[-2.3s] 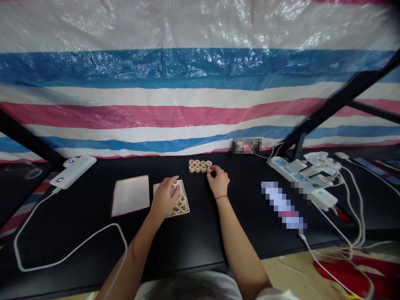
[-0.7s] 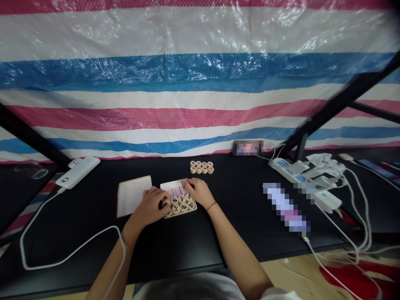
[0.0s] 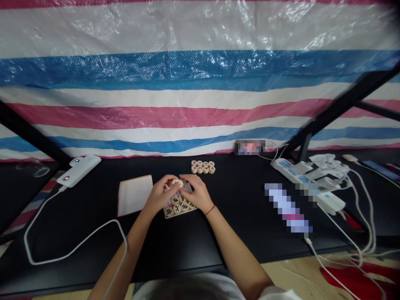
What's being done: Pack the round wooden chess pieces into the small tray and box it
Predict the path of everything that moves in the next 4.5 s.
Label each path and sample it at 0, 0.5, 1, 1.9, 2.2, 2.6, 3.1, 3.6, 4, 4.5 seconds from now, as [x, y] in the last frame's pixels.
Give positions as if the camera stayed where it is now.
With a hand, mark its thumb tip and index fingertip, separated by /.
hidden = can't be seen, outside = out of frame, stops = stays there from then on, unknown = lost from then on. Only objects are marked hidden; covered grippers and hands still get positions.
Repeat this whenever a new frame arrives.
round wooden chess piece: [179, 183] [191, 176] [197, 180] hidden hidden hidden hidden hidden hidden hidden
round wooden chess piece: [174, 182] [168, 178] [165, 177] [194, 177] [195, 178] [195, 179] [195, 176] stops
left hand: [178, 184]/[177, 181] [172, 180]/[170, 177] [169, 180]/[166, 172] [178, 189]/[180, 179] [177, 188]/[180, 180] [177, 188]/[180, 184] [174, 185]/[177, 186] [168, 184]/[169, 187] [175, 193]/[174, 198] [175, 196]/[174, 201]
right hand: [180, 188]/[178, 179] [191, 180]/[190, 177] [197, 183]/[198, 181] [195, 180]/[193, 177] [196, 182]/[194, 180] [197, 182]/[194, 178] [197, 178]/[196, 176] [196, 177]/[194, 175] [186, 183]/[186, 191] [188, 184]/[187, 191]

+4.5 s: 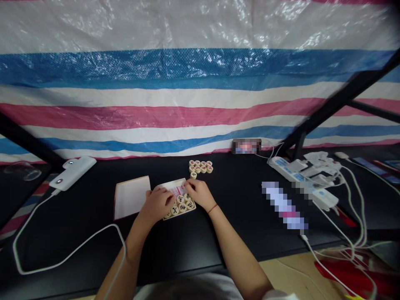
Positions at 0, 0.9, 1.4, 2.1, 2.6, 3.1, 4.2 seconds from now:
round wooden chess piece: hidden hidden [174, 201] [173, 199] [173, 201] [188, 179] [201, 177]
left hand: [173, 197]/[173, 202] [172, 197]/[170, 199] [176, 199]/[172, 203] [175, 200]/[177, 197] [174, 199]/[172, 204] [175, 192]/[179, 192] [178, 191]/[180, 183]
right hand: [187, 184]/[185, 191] [189, 186]/[186, 190] [190, 186]/[188, 189] [189, 186]/[186, 189] [189, 185]/[186, 189] [189, 184]/[184, 181] [180, 187]/[180, 184]

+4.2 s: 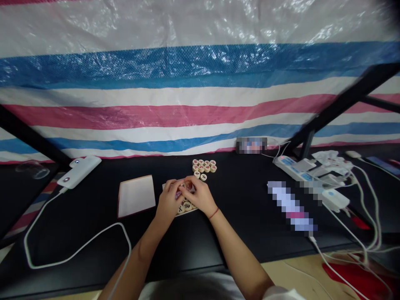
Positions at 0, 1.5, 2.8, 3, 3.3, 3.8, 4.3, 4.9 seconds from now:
round wooden chess piece: [182, 186] [202, 174] stops
round wooden chess piece: hidden hidden [185, 186] [203, 174] [208, 176] [208, 177] hidden hidden
round wooden chess piece: hidden hidden hidden [178, 182] [180, 185] [186, 184] [209, 176] [208, 174]
left hand: [181, 190]/[183, 182] [181, 191]/[185, 189] [182, 186]/[181, 183] [179, 185]/[177, 181] [182, 188]/[181, 182] [183, 191]/[185, 182] [187, 193]/[190, 189] [187, 194]/[190, 192]
right hand: [183, 187]/[183, 183] [200, 178]/[204, 174] [187, 190]/[183, 184] [202, 177]/[203, 175] [207, 178]/[210, 175] [187, 186]/[186, 181] [209, 178]/[209, 175] [209, 178]/[209, 175]

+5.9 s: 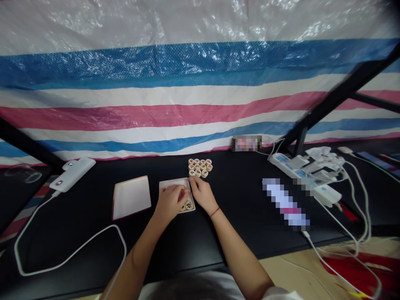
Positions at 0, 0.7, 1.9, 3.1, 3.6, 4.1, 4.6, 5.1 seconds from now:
round wooden chess piece: [185, 193] [185, 182] hidden hidden hidden hidden hidden hidden
round wooden chess piece: hidden [178, 182] [200, 173] hidden [211, 173] stops
round wooden chess piece: hidden hidden hidden [167, 207] [165, 209] [167, 210] [166, 206] [181, 183]
left hand: [185, 193]/[185, 193] [177, 183]/[177, 181] [184, 192]/[184, 183] [169, 196]/[171, 192] [167, 212]/[167, 207] [169, 214]/[171, 208] [168, 208]/[169, 202] [187, 185]/[180, 184]
right hand: [192, 180]/[187, 183] [186, 187]/[184, 179] [198, 177]/[199, 172] [197, 176]/[195, 170] [184, 184]/[185, 192] [185, 183]/[186, 193] [185, 187]/[182, 187] [184, 192]/[180, 185]

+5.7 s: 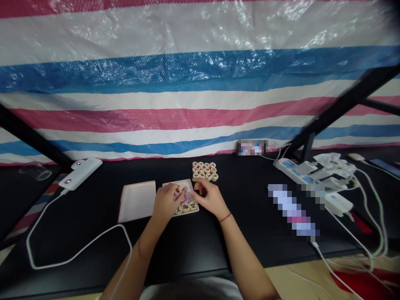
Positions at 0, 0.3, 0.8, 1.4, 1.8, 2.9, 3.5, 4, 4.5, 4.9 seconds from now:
round wooden chess piece: [180, 189] [192, 184] [198, 185] stops
round wooden chess piece: [178, 210] hidden hidden hidden [175, 205] [192, 186] [203, 185] stops
round wooden chess piece: hidden hidden hidden hidden hidden [185, 185] [178, 181] [186, 188] stops
left hand: [182, 191]/[179, 193] [188, 197]/[185, 192] [193, 214]/[193, 202] [190, 212]/[190, 196] [178, 208]/[177, 207] [189, 185]/[186, 184] [178, 185]/[176, 177] [186, 191]/[186, 184] [187, 193]/[189, 186] [188, 193]/[189, 186]
right hand: [190, 192]/[191, 182] [191, 189]/[189, 183] [198, 188]/[199, 186] [197, 184]/[197, 182] [185, 190]/[191, 200] [191, 189]/[189, 182] [204, 186]/[204, 182] [209, 180]/[208, 181] [211, 175]/[209, 175] [210, 179]/[206, 177]

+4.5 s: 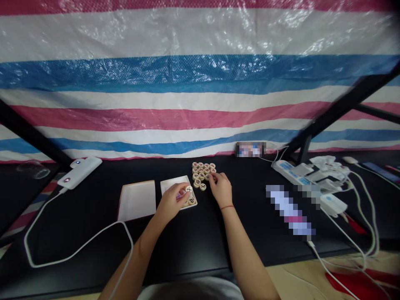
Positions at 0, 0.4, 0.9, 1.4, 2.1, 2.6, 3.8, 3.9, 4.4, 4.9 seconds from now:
round wooden chess piece: [189, 189] [189, 189] [203, 182] stops
round wooden chess piece: hidden hidden hidden hidden hidden [184, 201] [190, 192] [200, 185] [210, 183] hidden
round wooden chess piece: hidden hidden hidden hidden hidden hidden hidden [182, 186] [185, 188] [210, 178]
left hand: [188, 193]/[189, 186] [189, 193]/[189, 186] [187, 190]/[189, 183] [184, 189]/[186, 182] [183, 189]/[187, 185] [186, 208]/[186, 200] [185, 188]/[185, 185] [181, 186]/[182, 182] [185, 191]/[186, 184] [193, 198]/[191, 186]
right hand: [211, 175]/[209, 176] [210, 180]/[206, 178] [202, 187]/[201, 182] [205, 189]/[205, 187] [204, 186]/[204, 182] [193, 193]/[189, 199] [190, 195]/[190, 190] [200, 188]/[201, 185] [207, 183]/[208, 182] [211, 181]/[209, 177]

